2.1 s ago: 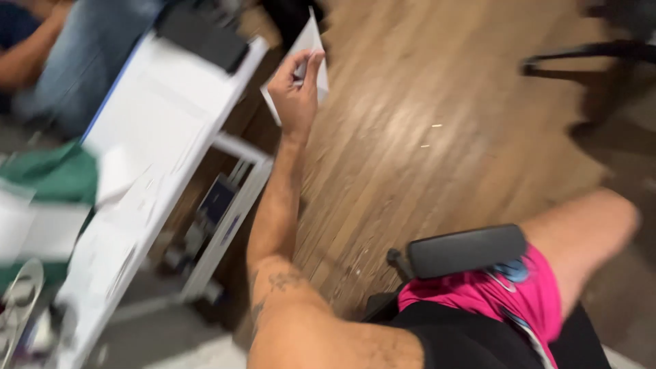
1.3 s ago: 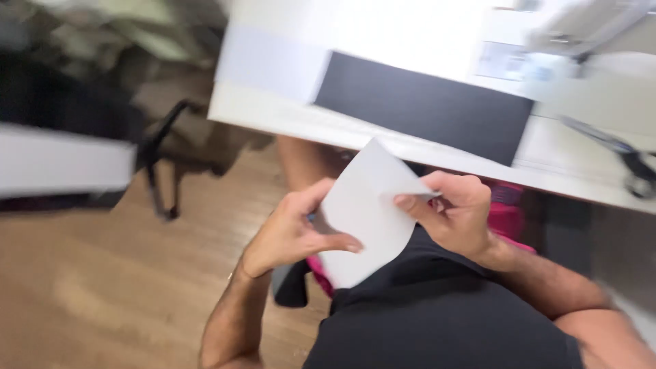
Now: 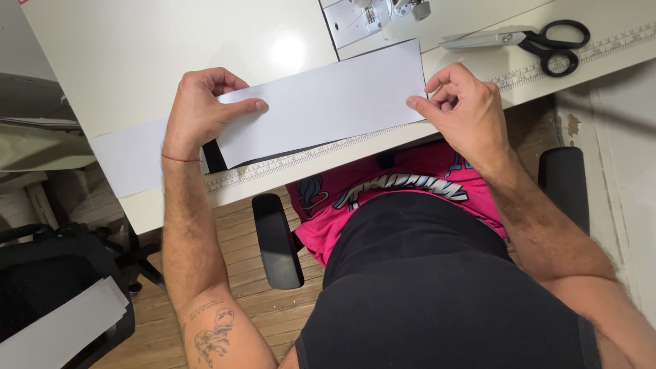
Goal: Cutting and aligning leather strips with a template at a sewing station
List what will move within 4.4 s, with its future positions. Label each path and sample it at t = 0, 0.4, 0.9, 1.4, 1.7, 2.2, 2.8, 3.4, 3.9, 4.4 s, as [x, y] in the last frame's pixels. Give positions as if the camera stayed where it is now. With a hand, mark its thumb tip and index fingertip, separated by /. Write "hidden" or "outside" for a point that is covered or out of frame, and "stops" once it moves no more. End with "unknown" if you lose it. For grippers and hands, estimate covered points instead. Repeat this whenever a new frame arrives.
white leather strip: [323, 105] [326, 104] [323, 103] [295, 106] [287, 109] [265, 108] [255, 100] [254, 99] [270, 93] [267, 105]
black leather strip with white end: [213, 157] [213, 157] [213, 157] [213, 157] [213, 157] [175, 148] [156, 141] [154, 141] [149, 154] [157, 199]
left hand: [265, 105]/[248, 98] [266, 106]/[243, 96] [264, 106]/[241, 96] [382, 138]/[386, 76] [379, 130]/[383, 85] [358, 122]/[364, 80] [346, 111]/[351, 69] [346, 108]/[351, 66] [379, 88]/[363, 38] [381, 94]/[364, 39]
right hand: [408, 102]/[431, 97] [419, 94]/[432, 85] [418, 104]/[429, 70] [422, 102]/[417, 73] [421, 130]/[407, 89] [396, 107]/[386, 82] [386, 95]/[372, 69] [385, 92]/[374, 67] [442, 60]/[441, 46] [591, 12]/outside

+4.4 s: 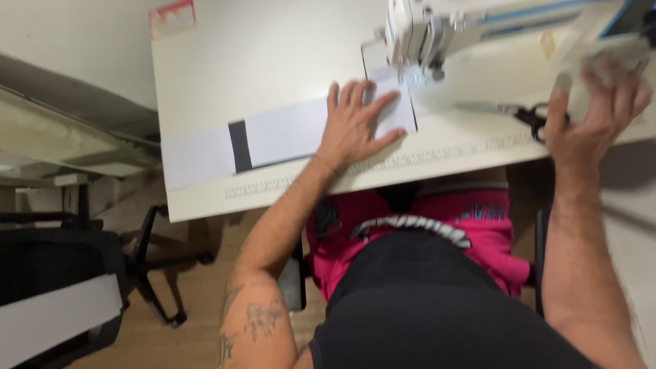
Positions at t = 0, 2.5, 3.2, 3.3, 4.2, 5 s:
white leather strip: [313, 125] [337, 114] [336, 114] [338, 113] [333, 109] [332, 96]
black leather strip with white end: [240, 146] [244, 116] [242, 116] [243, 115] [241, 105] [239, 93]
left hand: [403, 129]/[395, 90] [284, 130]/[248, 106] [283, 131]/[248, 106] [285, 131]/[248, 106] [285, 126]/[248, 102] [283, 114]/[247, 92]

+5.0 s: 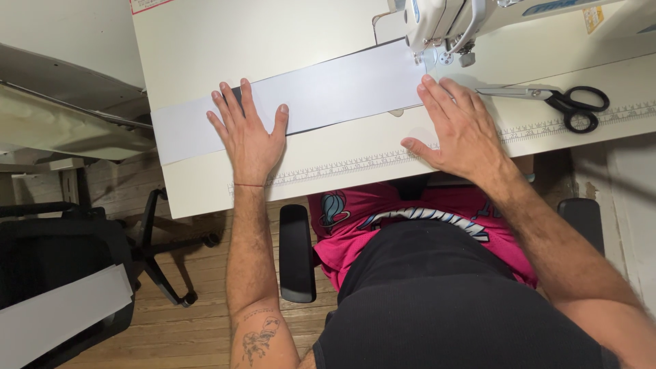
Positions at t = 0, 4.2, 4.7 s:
white leather strip: [338, 87] [326, 52] [314, 72]
black leather strip with white end: [237, 94] [224, 78] [220, 126]
left hand: [284, 107]/[244, 82] [263, 79]/[229, 60] [268, 121]/[224, 107]

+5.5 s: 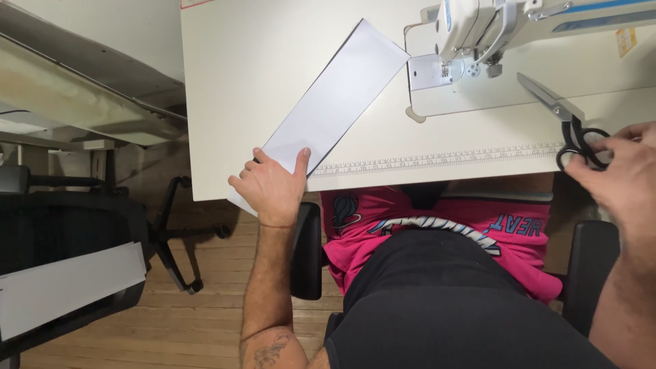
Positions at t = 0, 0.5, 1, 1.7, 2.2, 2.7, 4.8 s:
white leather strip: [334, 97] [334, 101] [336, 102] [334, 100] [326, 100] [344, 119] outside
black leather strip with white end: [256, 161] [300, 202] [295, 200] [294, 198] [287, 198] [297, 200] [406, 143]
black-handled scissors: [566, 117] [438, 126] [422, 109] [397, 79] [466, 139] [643, 126] [643, 126]
left hand: [306, 149]/[260, 165] [319, 155]/[261, 159] [318, 153]/[270, 163] [316, 152]/[269, 160] [301, 147]/[270, 155] [304, 149]/[300, 166] [353, 149]/[347, 117]
right hand: [578, 158]/[590, 148] [456, 130]/[437, 170] [422, 115]/[421, 158] [412, 108]/[421, 144] [493, 190]/[512, 186] [537, 141]/[543, 126] unknown

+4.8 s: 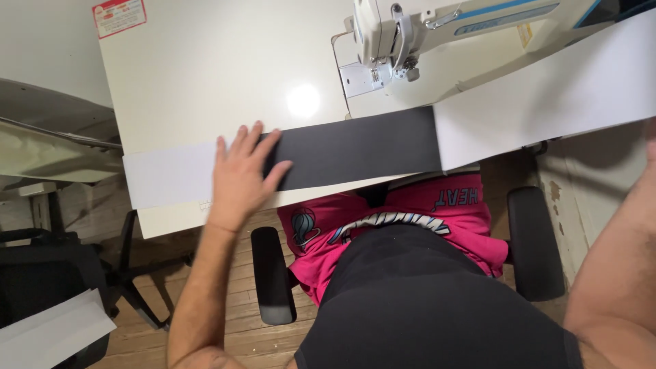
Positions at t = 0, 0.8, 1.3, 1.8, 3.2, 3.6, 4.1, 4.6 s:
white leather strip: [554, 99] [489, 111] [482, 105] [482, 102] [483, 76] [482, 75] [483, 78] [486, 79]
black leather strip with white end: [343, 150] [271, 155] [268, 159] [267, 156] [268, 133] stops
left hand: [292, 163]/[282, 131] [366, 159]/[383, 131] [373, 165]/[385, 123] [379, 144]/[382, 117] [385, 119]/[379, 94] [385, 120]/[380, 95] [386, 124]/[379, 104] [385, 125]/[379, 106]

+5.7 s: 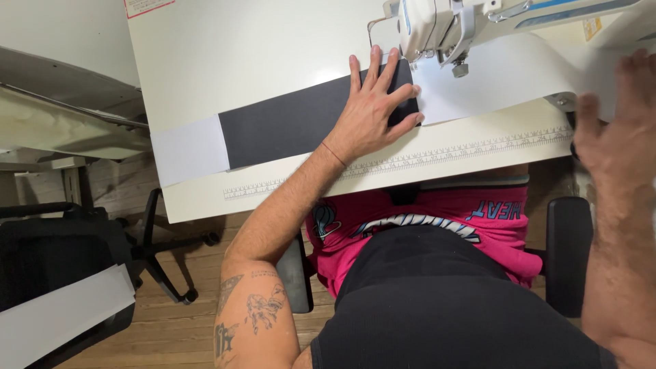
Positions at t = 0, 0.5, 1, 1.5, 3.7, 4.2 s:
white leather strip: [518, 72] [527, 64] [530, 63] [528, 59] [558, 50] [399, 16]
black leather strip with white end: [292, 121] [291, 119] [288, 118] [283, 106] [280, 70] [278, 81]
left hand: [421, 115]/[413, 98] [422, 116]/[413, 96] [420, 106]/[405, 50] [418, 97]/[405, 52] [424, 83]/[402, 2] [421, 79]/outside

